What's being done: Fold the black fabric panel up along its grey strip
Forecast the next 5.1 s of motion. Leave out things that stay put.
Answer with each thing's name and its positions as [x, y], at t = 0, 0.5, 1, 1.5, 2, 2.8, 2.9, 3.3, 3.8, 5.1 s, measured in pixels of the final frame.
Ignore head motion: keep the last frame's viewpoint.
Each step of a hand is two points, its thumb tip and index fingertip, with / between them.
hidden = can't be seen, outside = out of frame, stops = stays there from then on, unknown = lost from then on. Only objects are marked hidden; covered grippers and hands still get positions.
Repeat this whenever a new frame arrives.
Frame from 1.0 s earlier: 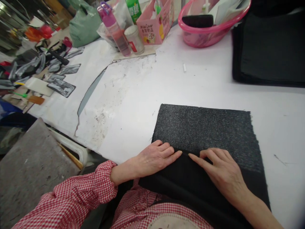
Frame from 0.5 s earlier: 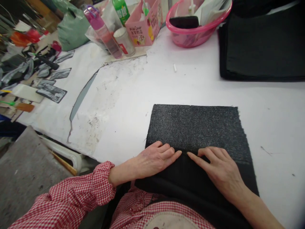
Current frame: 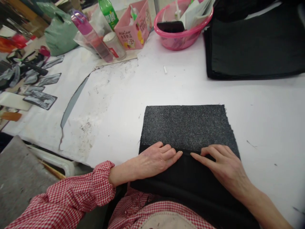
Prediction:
black fabric panel with grey strip: [186, 176] [189, 175] [191, 176] [191, 179] [195, 182] [196, 183] [197, 183] [196, 185] [197, 186] [192, 187]
left hand: [171, 159]/[182, 153] [180, 161]/[189, 155] [186, 161]/[196, 156] [197, 164]/[203, 158] [206, 165]/[214, 158] [214, 166]/[223, 159] [215, 167]/[224, 160] [224, 169]/[225, 164] [226, 170]/[235, 163] [233, 171]/[236, 164]
right hand: [204, 159]/[193, 154] [210, 161]/[198, 154] [221, 162]/[208, 156] [230, 165]/[215, 156] [240, 166]/[224, 158] [248, 168]/[231, 158] [248, 168]/[232, 159] [253, 168]/[238, 159] [255, 170]/[241, 162] [260, 175]/[248, 162]

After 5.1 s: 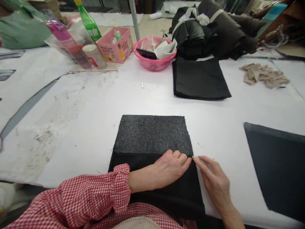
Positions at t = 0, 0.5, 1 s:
black fabric panel with grey strip: [157, 186] [155, 178] [153, 177]
left hand: [186, 165]/[189, 160] [151, 163]/[159, 156] [109, 159]/[114, 153]
right hand: [203, 167]/[195, 158] [202, 168]/[194, 157] [194, 163]/[193, 157]

